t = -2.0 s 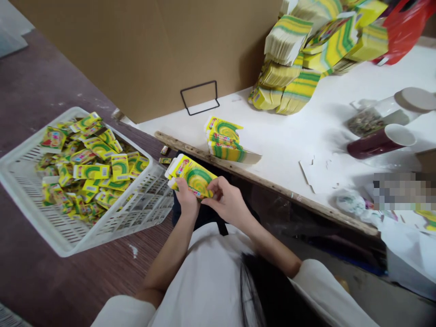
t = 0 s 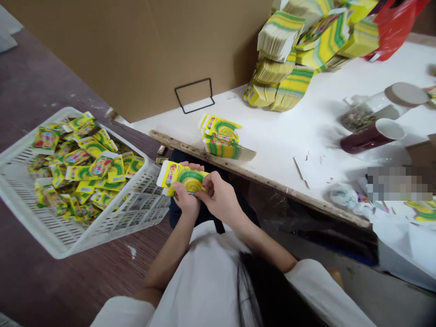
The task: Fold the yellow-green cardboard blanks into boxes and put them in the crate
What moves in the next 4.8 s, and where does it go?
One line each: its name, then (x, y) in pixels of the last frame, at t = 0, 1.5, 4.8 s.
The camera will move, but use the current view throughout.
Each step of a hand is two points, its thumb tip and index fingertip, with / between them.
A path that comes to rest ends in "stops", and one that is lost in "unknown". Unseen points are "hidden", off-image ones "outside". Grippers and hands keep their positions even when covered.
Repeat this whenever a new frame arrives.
yellow-green cardboard box: (184, 179) (188, 181) (216, 175)
left hand: (172, 179)/(186, 167) (190, 170)/(188, 177) unknown
right hand: (197, 193)/(206, 188) (190, 195)/(195, 190) (210, 192)/(210, 186)

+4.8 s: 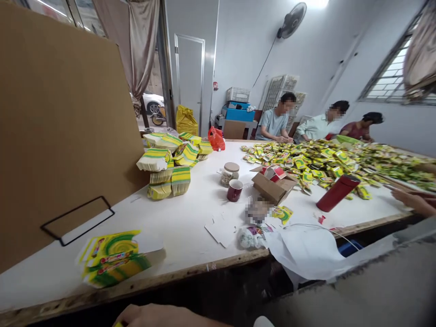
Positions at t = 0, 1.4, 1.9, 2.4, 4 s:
yellow-green cardboard box: (119, 324) outside outside hidden hidden
yellow-green cardboard box: (114, 245) (114, 245) (114, 245) (110, 252) outside
right hand: outside outside/(107, 315) outside/(107, 314) (132, 257)/(133, 250) (119, 325)/outside

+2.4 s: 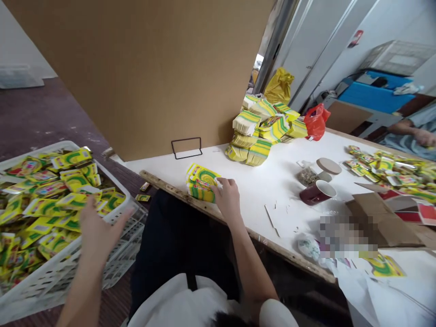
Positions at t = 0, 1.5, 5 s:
yellow-green cardboard box: (204, 176) (190, 224) hidden
left hand: (139, 208)/(112, 195) (182, 227)/(175, 195) unknown
right hand: (213, 188)/(214, 184) (204, 221)/(194, 225) (214, 207)/(211, 204)

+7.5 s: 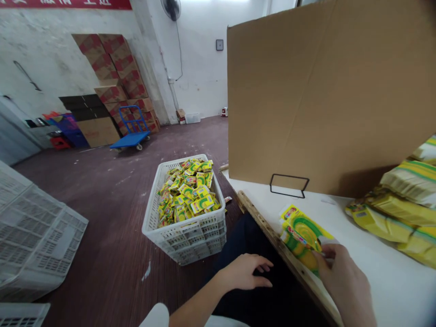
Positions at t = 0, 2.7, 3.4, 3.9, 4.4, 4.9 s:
yellow-green cardboard box: (306, 229) (299, 292) (299, 289) hidden hidden hidden
left hand: (275, 294)/(275, 269) outside/(304, 275) (298, 319)/(297, 278) (226, 218)/(226, 218) (260, 241)/(257, 240) (267, 247)/(263, 243)
right hand: (318, 251)/(324, 252) (295, 300)/(294, 273) (302, 300)/(300, 279) (332, 266)/(338, 252) (320, 248)/(326, 240) (315, 244)/(321, 236)

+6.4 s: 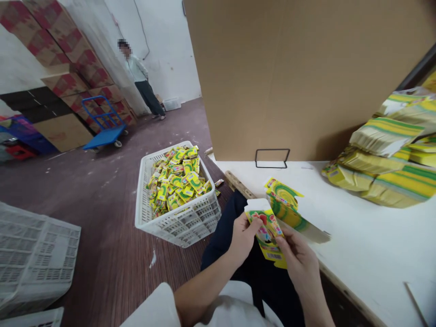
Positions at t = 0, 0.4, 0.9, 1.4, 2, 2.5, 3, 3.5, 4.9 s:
yellow-green cardboard box: (266, 231) (269, 239) (282, 254) (279, 240) (268, 219) hidden hidden hidden hidden
yellow-green cardboard box: (284, 193) (284, 193) (284, 193) (284, 193) (284, 193) (285, 191) (255, 216) (246, 218) (282, 249)
left hand: (264, 219)/(263, 218) (271, 262)/(267, 211) (288, 271)/(293, 238) (272, 255)/(273, 230) (270, 233)/(259, 209) (239, 209)/(240, 206) (258, 211)/(265, 210) (253, 210)/(251, 215) (275, 263)/(287, 240)
right hand: (273, 236)/(271, 231) (278, 251)/(265, 248) (284, 240)/(283, 226) (290, 246)/(290, 224) (288, 241)/(298, 217) (292, 200)/(294, 199) (273, 229)/(276, 233) (248, 247)/(255, 232) (291, 239)/(272, 219)

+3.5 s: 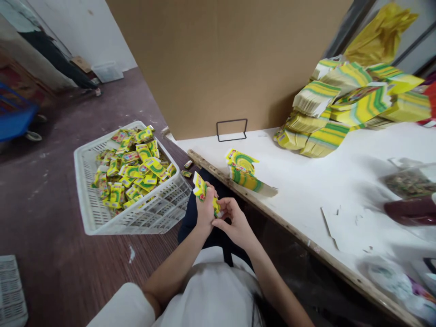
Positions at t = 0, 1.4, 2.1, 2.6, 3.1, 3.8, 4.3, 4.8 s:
yellow-green cardboard box: (207, 195) (240, 214) (229, 208) (168, 181) hidden hidden hidden hidden
yellow-green cardboard box: (242, 161) (242, 161) (242, 161) (242, 161) (247, 160) (214, 203) (231, 203) (238, 211)
left hand: (212, 186)/(213, 190) (237, 226)/(245, 204) (229, 222)/(230, 201) (167, 184)/(179, 178) (210, 190)/(213, 189) (208, 191)/(214, 192) (204, 190)/(210, 176) (244, 233)/(237, 196)
right hand: (211, 221)/(218, 205) (247, 203)/(232, 190) (235, 214)/(227, 208) (247, 185)/(250, 177) (250, 169)/(254, 167) (217, 217)/(221, 207) (241, 210)/(236, 204) (244, 204)/(254, 185)

